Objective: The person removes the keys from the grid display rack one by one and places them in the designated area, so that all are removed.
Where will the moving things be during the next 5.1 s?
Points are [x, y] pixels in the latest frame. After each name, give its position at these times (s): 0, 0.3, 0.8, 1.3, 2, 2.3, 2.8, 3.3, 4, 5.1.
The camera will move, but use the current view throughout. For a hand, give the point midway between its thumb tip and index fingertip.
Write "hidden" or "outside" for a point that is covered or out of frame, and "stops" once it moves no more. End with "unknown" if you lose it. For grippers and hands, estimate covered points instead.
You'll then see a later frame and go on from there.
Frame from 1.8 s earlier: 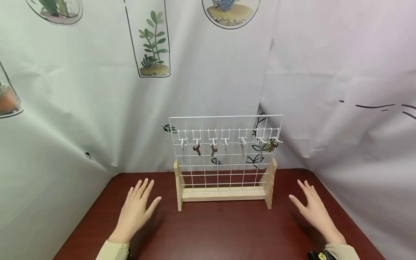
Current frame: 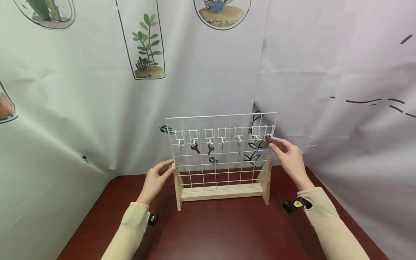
small metal key: [267, 142] [268, 141] [267, 141] [270, 144] [278, 147] [280, 147] [270, 155] [240, 180] [209, 205] [182, 242]
right hand: [270, 142] [269, 141] [267, 141] [271, 140] [280, 141] [282, 141] [271, 149] [240, 175] [207, 202] [177, 240]

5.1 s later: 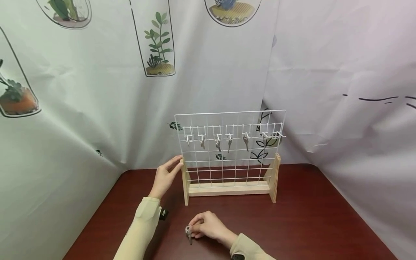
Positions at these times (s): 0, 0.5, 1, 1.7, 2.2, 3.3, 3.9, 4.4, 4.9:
right hand: [185, 232] [185, 233] [186, 233] [188, 231] [205, 226] [233, 188] [249, 167] [263, 151] [267, 143]

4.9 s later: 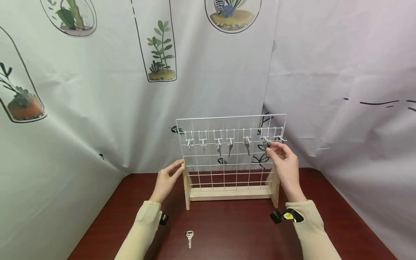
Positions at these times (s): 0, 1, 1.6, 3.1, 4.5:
small metal key: [266, 147] [266, 146] [268, 149] [245, 163] [220, 197]
right hand: [267, 146] [266, 145] [269, 144] [245, 160] [218, 196]

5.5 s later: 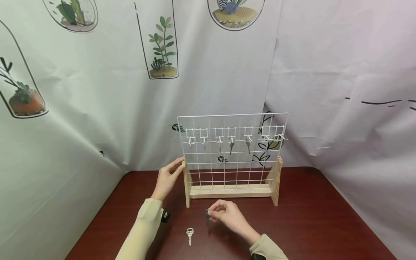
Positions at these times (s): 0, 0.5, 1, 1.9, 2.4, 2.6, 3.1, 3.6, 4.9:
small metal key: [208, 217] [206, 227] [204, 231] stops
right hand: [205, 216] [202, 225] [202, 230] [202, 231] [202, 231] [202, 231] [202, 231] [209, 227] [237, 179]

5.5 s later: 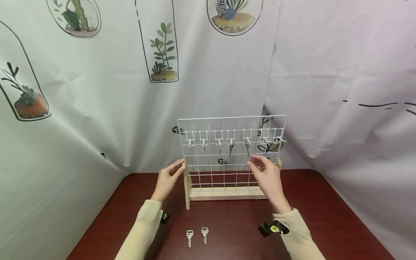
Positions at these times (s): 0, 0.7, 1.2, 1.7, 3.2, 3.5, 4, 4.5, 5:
small metal key: [247, 147] [247, 147] [247, 147] [248, 147] [250, 154] [250, 157] [245, 165] [243, 175] [241, 188]
right hand: [247, 160] [246, 147] [246, 148] [246, 149] [249, 155] [248, 159] [244, 168] [241, 178] [239, 191]

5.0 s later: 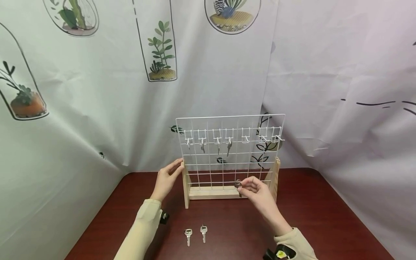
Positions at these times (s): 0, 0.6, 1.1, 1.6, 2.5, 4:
small metal key: [239, 187] [238, 192] [239, 192] [238, 194] [240, 197] [224, 219]
right hand: [237, 190] [237, 195] [238, 195] [238, 197] [238, 198] [221, 220]

